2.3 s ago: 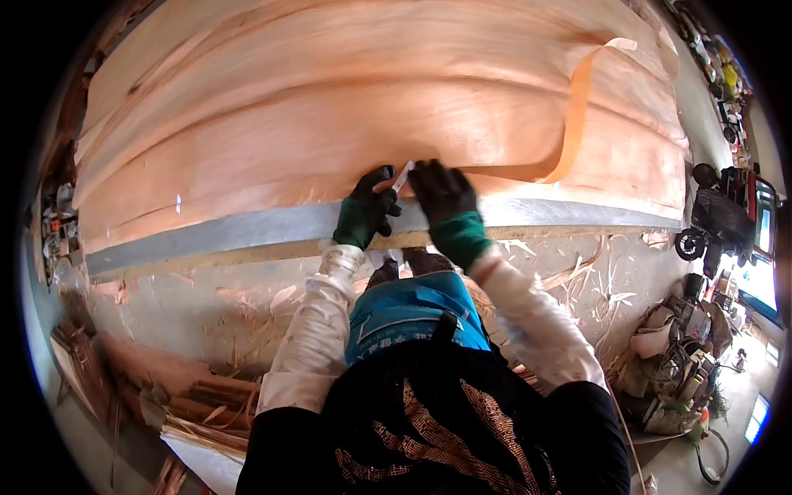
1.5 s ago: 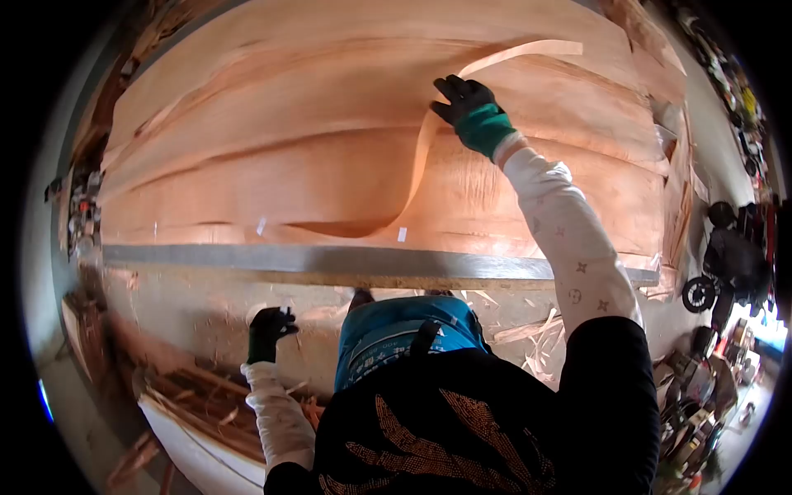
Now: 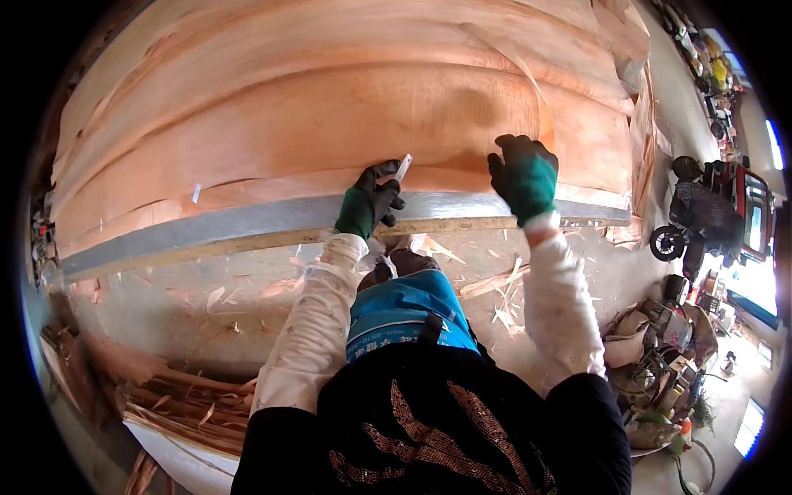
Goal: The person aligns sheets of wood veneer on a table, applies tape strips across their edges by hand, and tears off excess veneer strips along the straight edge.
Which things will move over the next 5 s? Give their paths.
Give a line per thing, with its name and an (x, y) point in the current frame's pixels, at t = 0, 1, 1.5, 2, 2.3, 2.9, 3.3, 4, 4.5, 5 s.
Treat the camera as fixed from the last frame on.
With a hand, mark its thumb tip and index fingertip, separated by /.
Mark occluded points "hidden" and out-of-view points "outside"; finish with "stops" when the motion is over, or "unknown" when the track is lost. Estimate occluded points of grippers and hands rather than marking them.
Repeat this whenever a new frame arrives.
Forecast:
long narrow veneer strip: (297, 186) (358, 179) (449, 181) (432, 178) (456, 176) (438, 177) (506, 175) (440, 180) (262, 190) (262, 190)
short white tape strip: (403, 167) (470, 206) (500, 225) (552, 177) (547, 176) (573, 195) (589, 207) (612, 188) (563, 181) (563, 181)
left hand: (397, 183)/(396, 169) (405, 318)/(403, 318) (512, 242)/(510, 234) (559, 186)/(556, 183) (555, 184)/(549, 181) (542, 163)/(538, 165) (605, 208)/(600, 205) (627, 186)/(615, 187) (543, 252)/(529, 243) (438, 216)/(426, 205)
right hand: (486, 160)/(493, 154) (573, 121)/(568, 119) (594, 187)/(594, 183) (584, 176)/(587, 177) (603, 183)/(602, 175) (567, 194)/(567, 180) (634, 196)/(634, 187) (627, 202)/(629, 188) (638, 172)/(630, 159) (517, 42)/(514, 15)

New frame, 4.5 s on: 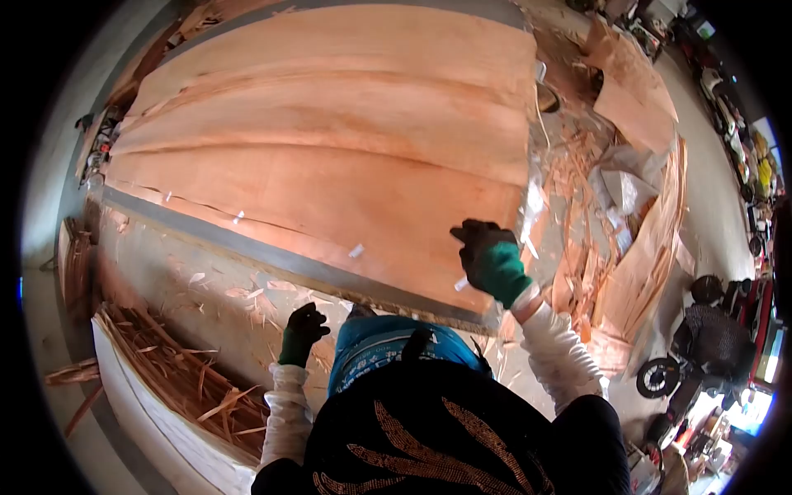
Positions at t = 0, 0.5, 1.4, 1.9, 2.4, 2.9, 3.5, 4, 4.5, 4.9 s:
long narrow veneer strip: (340, 77) (340, 77) (340, 77) (340, 77) (340, 77) (340, 77) (340, 77) (264, 48) (204, 103) (161, 164)
wide wood veneer sheet: (316, 121) (316, 121) (316, 121) (196, 144) (186, 190) (193, 172) (242, 200) stops
left hand: (315, 314)/(315, 304) (227, 249)/(225, 240) (286, 112)/(290, 101) (228, 133)/(232, 131) (230, 208)/(231, 205) (228, 156)/(231, 148) (321, 61)/(322, 55) (317, 50)/(319, 51) (221, 102)/(228, 97) (185, 188)/(190, 184)
right hand: (465, 253)/(456, 234) (324, 117)/(346, 89) (324, 105)/(331, 87) (285, 145)/(285, 135) (299, 228)/(294, 217) (301, 242)/(299, 222) (291, 219)/(297, 209) (293, 212)/(299, 209) (266, 119)/(271, 114) (270, 142)/(282, 130)

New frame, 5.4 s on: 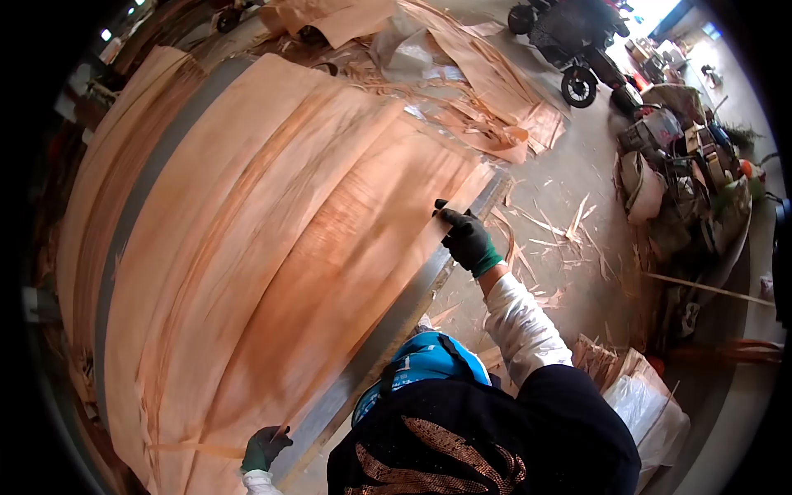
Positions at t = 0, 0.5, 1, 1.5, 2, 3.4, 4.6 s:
long narrow veneer strip: (282, 427) (290, 426) (286, 428) (291, 424) (289, 426) (271, 451) (239, 478)
left hand: (289, 439)/(285, 433) (283, 433)/(282, 433) (267, 431)/(263, 424) (277, 433)/(272, 432) (275, 438)/(271, 438) (296, 441)/(273, 431) (209, 488)/(196, 483)
right hand: (442, 233)/(436, 213) (472, 192)/(473, 193) (468, 190)/(475, 185) (466, 195)/(496, 171) (466, 197)/(475, 183) (455, 203)/(462, 194) (294, 406)/(300, 403)

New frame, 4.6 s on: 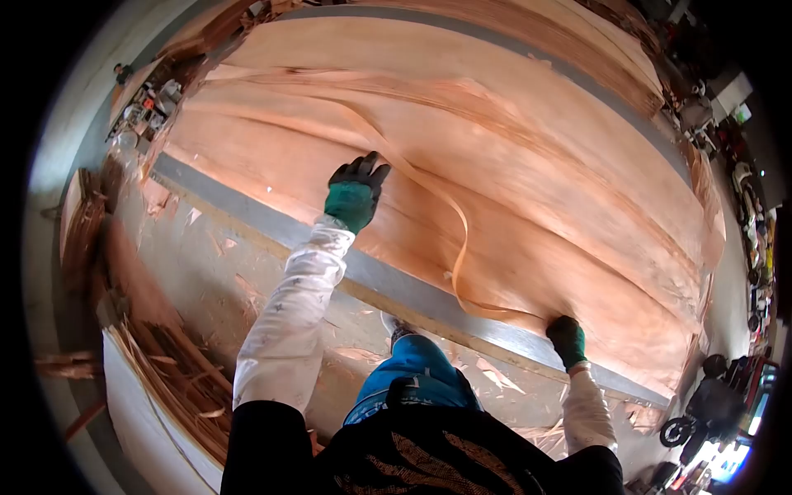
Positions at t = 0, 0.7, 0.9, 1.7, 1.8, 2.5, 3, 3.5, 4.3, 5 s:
long narrow veneer strip: (460, 266) (364, 234) (373, 233) (337, 229) (333, 226) (338, 234) (297, 191) (308, 204) (295, 206) (225, 162)
left hand: (378, 190)/(388, 168) (316, 207)/(332, 200) (311, 198)/(328, 190) (302, 214)/(314, 205) (302, 216)/(313, 205) (254, 131)/(255, 122) (218, 123)/(224, 125) (202, 171)/(199, 172) (219, 165)/(210, 169) (194, 160)/(199, 157)
right hand: (552, 326)/(554, 331) (551, 332)/(553, 333) (552, 332)/(553, 331) (557, 333)/(557, 336) (554, 328)/(555, 331) (406, 257)/(412, 263) (414, 262)/(420, 268) (416, 262)/(423, 270) (418, 268)/(421, 271) (256, 187)/(259, 191)

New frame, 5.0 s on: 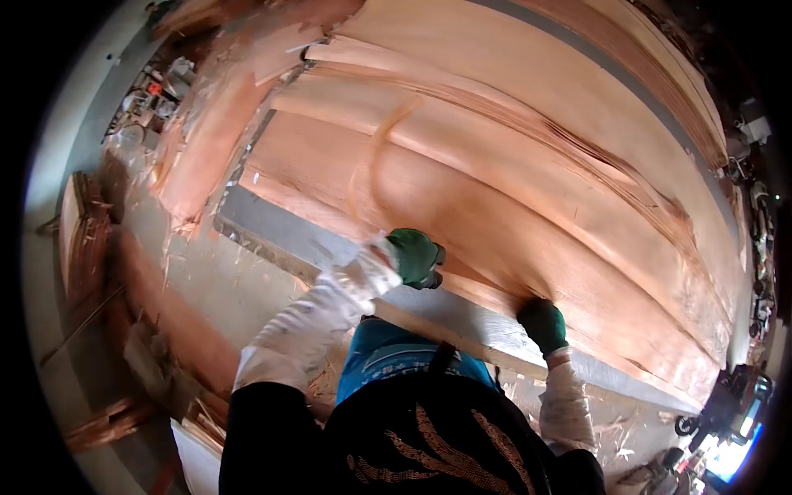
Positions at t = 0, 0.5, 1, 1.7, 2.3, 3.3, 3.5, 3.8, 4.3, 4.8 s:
long narrow veneer strip: (551, 316) (467, 259) (481, 288) (403, 253) (177, 91) stops
long white tape strip: hidden hidden hidden hidden hidden (257, 75) (256, 107) (239, 124) (250, 103) (269, 68)
left hand: (427, 271)/(427, 259) (368, 131)/(383, 129) (256, 199)/(253, 194) (219, 176)/(214, 162) (250, 114)/(252, 113) (235, 95)/(238, 91) (187, 169)/(190, 162) (161, 239)/(160, 234) (239, 102)/(245, 104) (260, 69)/(263, 71)
right hand: (526, 310)/(530, 315) (525, 304)/(533, 312) (522, 303)/(532, 313) (528, 311)/(535, 320) (384, 209)/(389, 196) (263, 67)/(260, 62) (276, 83)/(276, 84) (271, 84)/(274, 85) (248, 95)/(246, 94) (277, 60)/(280, 59)

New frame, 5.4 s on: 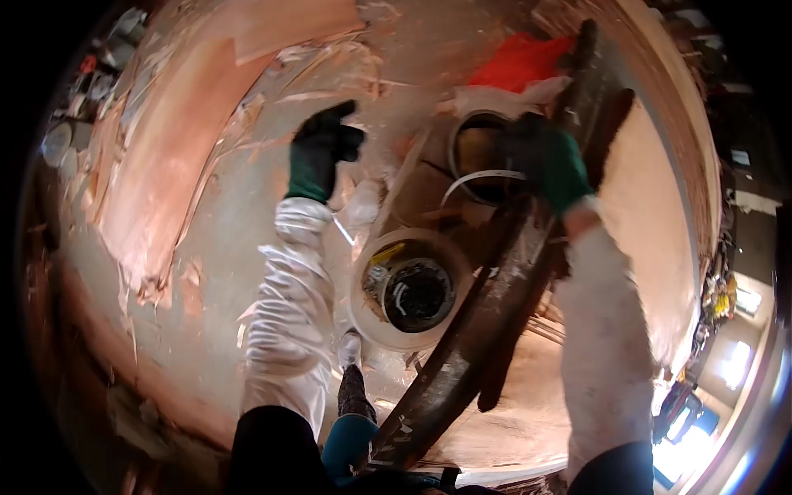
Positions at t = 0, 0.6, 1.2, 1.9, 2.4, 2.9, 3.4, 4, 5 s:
long white tape strip: (344, 231) (294, 233) (294, 233) (323, 195) (264, 226) outside (456, 393) (480, 165) outside
left hand: (347, 130)/(359, 114) (287, 368)/(287, 370) (255, 328)/(251, 315) (334, 228)/(333, 219) (276, 288)/(287, 255) (250, 463)/(272, 446) (373, 338)/(389, 329) (443, 143)/(478, 111) outside
right hand: (510, 142)/(512, 141) (433, 355)/(429, 347) (438, 347)/(437, 334) (435, 323)/(439, 310) (446, 352)/(442, 322) (296, 478)/(287, 467) (385, 387)/(416, 363) (503, 138)/(502, 147) outside

